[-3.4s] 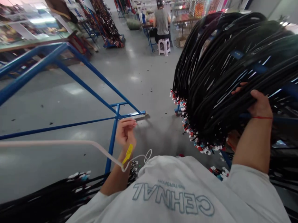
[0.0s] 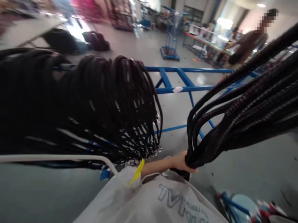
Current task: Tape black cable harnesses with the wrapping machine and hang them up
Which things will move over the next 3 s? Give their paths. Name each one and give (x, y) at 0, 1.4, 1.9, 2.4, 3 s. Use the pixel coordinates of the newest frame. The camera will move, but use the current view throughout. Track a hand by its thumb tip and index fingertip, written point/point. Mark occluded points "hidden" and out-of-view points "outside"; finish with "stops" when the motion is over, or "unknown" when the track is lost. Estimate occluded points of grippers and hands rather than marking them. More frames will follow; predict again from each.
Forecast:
black cable harness bundle: (242, 121) (172, 108) (198, 142) hidden hidden
left hand: (197, 175)/(193, 169) (174, 89)/(175, 95) unknown

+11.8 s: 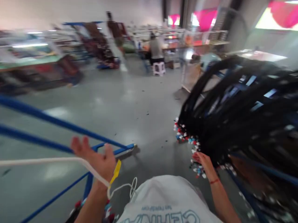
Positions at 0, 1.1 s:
left hand: (112, 148)/(80, 140) (274, 107)/(285, 89)
right hand: (197, 152)/(195, 155) (233, 191)/(228, 190)

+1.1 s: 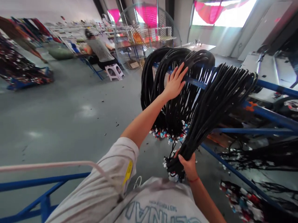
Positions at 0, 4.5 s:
left hand: (187, 81)/(188, 65) (132, 95)/(130, 90)
right hand: (178, 154)/(177, 155) (181, 86)/(183, 85)

